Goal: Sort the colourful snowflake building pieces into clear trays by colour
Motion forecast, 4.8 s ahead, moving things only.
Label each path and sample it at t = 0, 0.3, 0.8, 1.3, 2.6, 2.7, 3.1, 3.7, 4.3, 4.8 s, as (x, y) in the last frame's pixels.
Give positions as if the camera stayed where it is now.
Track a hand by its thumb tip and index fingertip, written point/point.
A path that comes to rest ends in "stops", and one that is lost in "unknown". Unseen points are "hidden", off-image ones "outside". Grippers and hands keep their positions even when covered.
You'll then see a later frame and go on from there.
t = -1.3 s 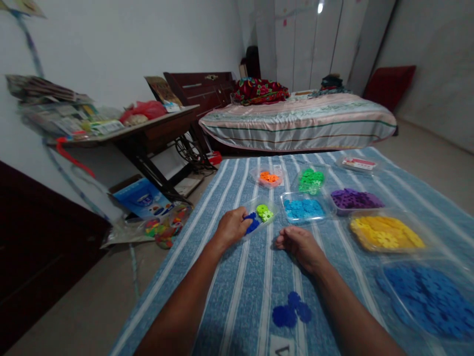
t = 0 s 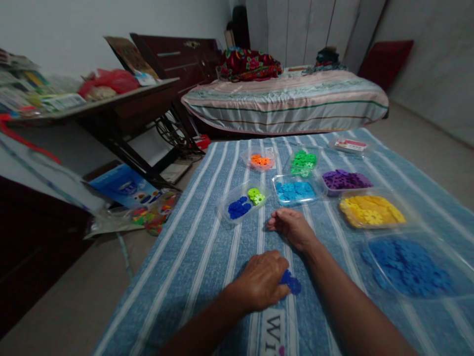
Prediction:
small stack of dark blue snowflake pieces: (273, 297) (273, 297) (273, 297) (273, 297) (273, 297) (273, 297) (273, 297) (276, 297) (271, 284) hidden
left hand: (289, 293)/(284, 278) (305, 293)/(297, 277) (295, 289)/(295, 283) (293, 289)/(289, 279) (234, 207)/(237, 205) (240, 211)/(241, 212) (271, 303)/(267, 283) (276, 305)/(274, 300) (270, 288)/(269, 291) (232, 208)/(235, 210)

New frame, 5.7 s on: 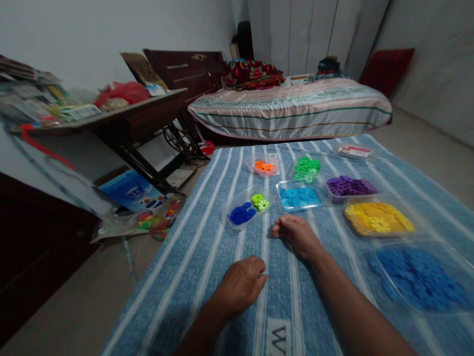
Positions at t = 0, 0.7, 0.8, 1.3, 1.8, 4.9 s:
left hand: (265, 275)/(262, 282) (325, 353)/(319, 304) (326, 354)/(321, 304) (326, 351)/(322, 301) outside/(326, 307) (232, 287)/(230, 261)
right hand: (280, 217)/(278, 223) (281, 216)/(278, 221) (281, 216)/(278, 221) (283, 217)/(280, 221) (276, 225)/(274, 230) (256, 236)/(254, 245)

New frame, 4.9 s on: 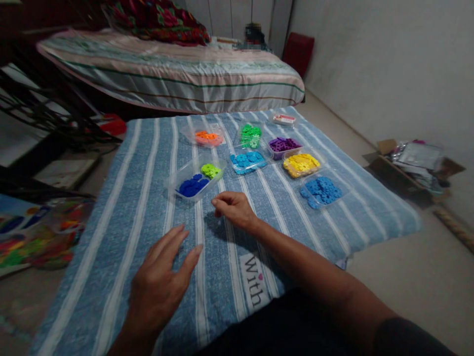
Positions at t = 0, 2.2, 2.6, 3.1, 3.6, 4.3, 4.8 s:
clear tray of dark blue and lime pieces: (198, 181) (198, 181) (198, 181) (196, 192) (211, 188) (231, 174) (238, 179)
left hand: (196, 252)/(187, 234) (135, 230)/(127, 228) (175, 189)/(177, 188) (164, 197)/(168, 191) (179, 175)/(185, 180) (206, 171)/(214, 172) (203, 170)/(219, 175)
right hand: (211, 202)/(211, 212) (215, 212)/(212, 214) (213, 210)/(213, 212) (223, 191)/(230, 181) (229, 189)/(234, 175) (241, 177)/(254, 166) (262, 173)/(261, 168)

